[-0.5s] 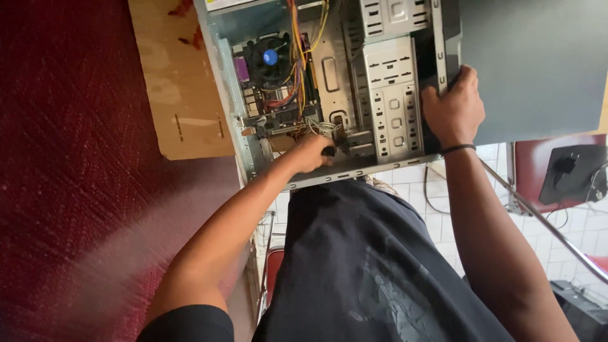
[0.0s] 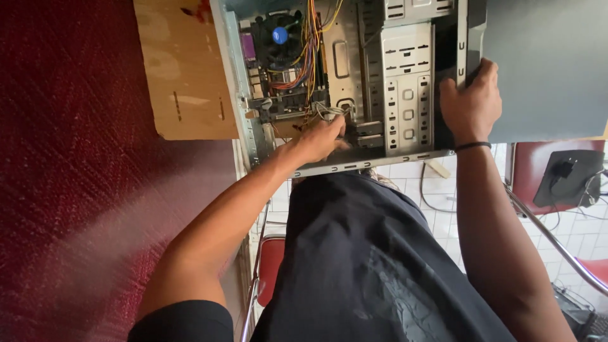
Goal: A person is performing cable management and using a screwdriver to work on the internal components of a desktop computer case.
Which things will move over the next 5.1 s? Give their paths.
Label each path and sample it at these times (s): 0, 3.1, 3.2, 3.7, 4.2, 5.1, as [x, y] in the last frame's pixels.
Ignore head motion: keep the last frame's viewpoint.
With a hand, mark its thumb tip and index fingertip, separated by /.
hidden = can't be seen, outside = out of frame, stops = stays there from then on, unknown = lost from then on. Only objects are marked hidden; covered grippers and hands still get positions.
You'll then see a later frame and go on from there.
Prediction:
open desktop computer case: [350, 62] [352, 57] [354, 57] [348, 57] [347, 56] [342, 51]
left hand: [347, 147]/[343, 135] [342, 136]/[340, 140] [344, 135]/[340, 134] [355, 133]/[340, 143] [338, 142]/[332, 147] [331, 142]/[328, 150]

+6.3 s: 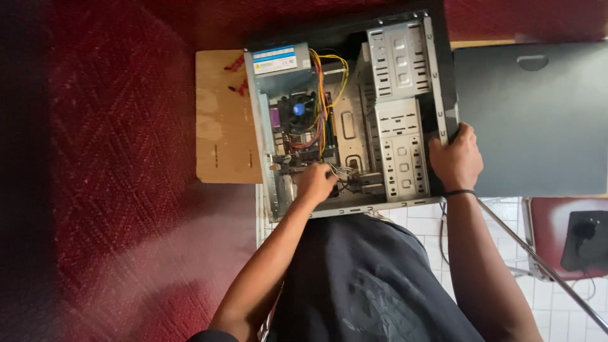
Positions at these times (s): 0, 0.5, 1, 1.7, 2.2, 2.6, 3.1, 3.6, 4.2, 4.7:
red coiled SATA cable: [241, 88] [241, 88] [241, 88] [241, 88] [247, 90] [221, 97] [323, 79] [428, 17] [362, 77] [363, 98]
screwdriver with black and red handle: hidden hidden hidden hidden hidden [475, 103] [461, 119] [490, 81] [300, 155] [304, 155]
open desktop computer case: [351, 116] [352, 114] [357, 121] [360, 128] [338, 122] [349, 114] stops
left hand: [338, 177]/[332, 173] [324, 151]/[320, 146] [332, 171]/[328, 160] [246, 115]/[242, 116] [247, 114]/[247, 114] [213, 114]/[212, 122] [300, 111]/[292, 104] [383, 54]/[392, 44] [313, 102]/[329, 109] [303, 146]/[321, 138]
right hand: [434, 140]/[459, 127] [435, 140]/[459, 127] [433, 145]/[459, 129] [436, 141]/[459, 136] [437, 129]/[450, 137] [476, 116]/[460, 127] [457, 130]/[462, 128] [498, 86]/[490, 69] [386, 80]/[368, 90] [386, 82]/[378, 78]

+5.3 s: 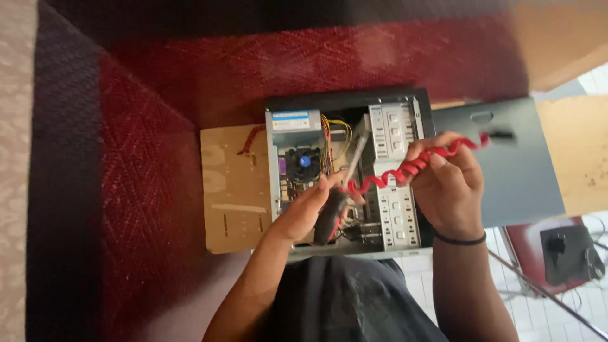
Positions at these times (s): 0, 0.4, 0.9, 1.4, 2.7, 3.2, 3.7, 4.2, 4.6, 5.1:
red coiled SATA cable: [410, 168] [377, 175] [368, 167] [355, 190] [358, 203] [370, 184] [369, 192] [334, 196] stops
screwdriver with black and red handle: [336, 204] [320, 206] [345, 208] [314, 217] [322, 182] [313, 200] [303, 219] [293, 238] [284, 233] hidden
left hand: [317, 177]/[352, 175] [313, 178]/[339, 175] [333, 215]/[333, 218] [303, 199]/[330, 203] [318, 190]/[327, 180] [336, 201]/[347, 183] [346, 204]/[344, 214] [314, 215]/[323, 222] [300, 199]/[313, 190] [316, 196]/[323, 186]
right hand: [436, 157]/[435, 145] [389, 165]/[396, 162] [384, 145]/[388, 141] [369, 181]/[365, 182] [365, 202]/[368, 202] [375, 178]/[375, 174] [378, 167]/[378, 165] [341, 182]/[342, 184] [335, 196]/[336, 198] [322, 201]/[318, 196]

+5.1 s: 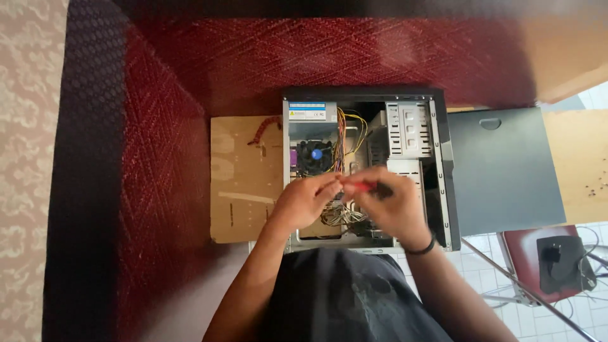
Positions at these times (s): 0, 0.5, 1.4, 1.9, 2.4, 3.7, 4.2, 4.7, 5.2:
red coiled SATA cable: [355, 185] [372, 181] [363, 189] [354, 175] [384, 193] [365, 175] [374, 186] [396, 214] [404, 213]
screwdriver with black and red handle: hidden hidden [320, 222] [304, 231] hidden [304, 209] [303, 213] [355, 247] [360, 260]
left hand: [339, 184]/[345, 174] [356, 202]/[361, 210] [346, 195]/[359, 195] [343, 188]/[353, 168] [367, 198]/[372, 195] [373, 181]/[374, 163] [384, 188]/[383, 176] [391, 216]/[398, 217] [395, 231]/[401, 224]
right hand: [351, 186]/[348, 180] [376, 164]/[378, 156] [377, 173]/[375, 168] [366, 190]/[365, 182] [389, 173]/[392, 161] [392, 168]/[387, 158] [388, 177]/[394, 157] [426, 187]/[416, 183] [421, 202]/[417, 181]

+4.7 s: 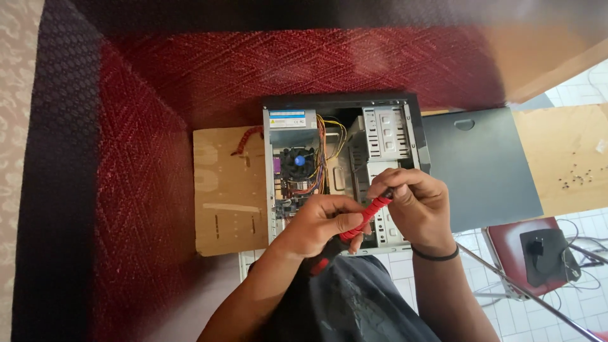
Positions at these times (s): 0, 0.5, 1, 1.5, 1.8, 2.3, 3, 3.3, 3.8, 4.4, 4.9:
red coiled SATA cable: [367, 216] [375, 215] [371, 201] [368, 199] [376, 216] [390, 198] [363, 209] [366, 208] [358, 204] [367, 202] [369, 183]
screwdriver with black and red handle: [331, 252] [336, 264] [315, 269] [324, 266] [336, 260] [334, 265] [314, 277] [327, 264] [331, 246] [324, 269] [333, 246]
left hand: [362, 218]/[370, 219] [368, 232]/[373, 225] [348, 230]/[357, 228] [349, 220]/[348, 222] [359, 232]/[357, 246] [358, 238]/[354, 233] [336, 232]/[340, 220] [330, 232]/[335, 238] [348, 248]/[334, 236] [347, 230]/[351, 264] [356, 212]/[358, 246]
right hand: [392, 188]/[383, 184] [388, 202]/[384, 183] [396, 165]/[399, 144] [395, 164]/[386, 147] [401, 160]/[394, 151] [421, 154]/[419, 145] [353, 211]/[346, 198] [349, 216]/[346, 199] [344, 211]/[341, 192] [355, 225]/[359, 172] [392, 166]/[383, 150]

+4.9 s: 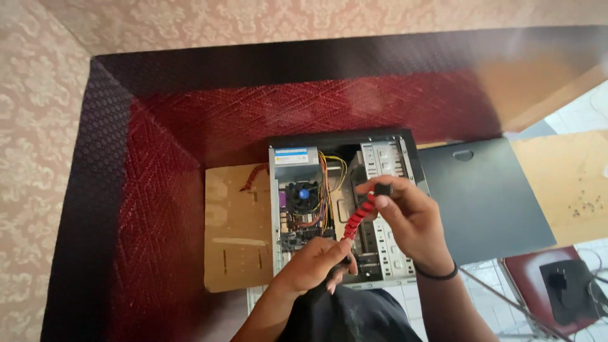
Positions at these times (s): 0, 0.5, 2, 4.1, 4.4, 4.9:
red coiled SATA cable: [360, 215] [358, 238] [357, 254] [414, 228] [326, 274] hidden
screwdriver with black and red handle: [331, 276] [335, 297] [329, 301] [460, 262] [482, 266] [454, 316]
left hand: [350, 242]/[356, 275] [348, 255]/[357, 269] [344, 262]/[337, 276] [445, 244]/[418, 228] [353, 244]/[338, 254] [346, 269]/[345, 268]
right hand: [378, 199]/[371, 184] [369, 230]/[356, 225] [376, 209]/[362, 202] [521, 217]/[513, 219] [474, 226]/[484, 237] [426, 258]/[428, 280]

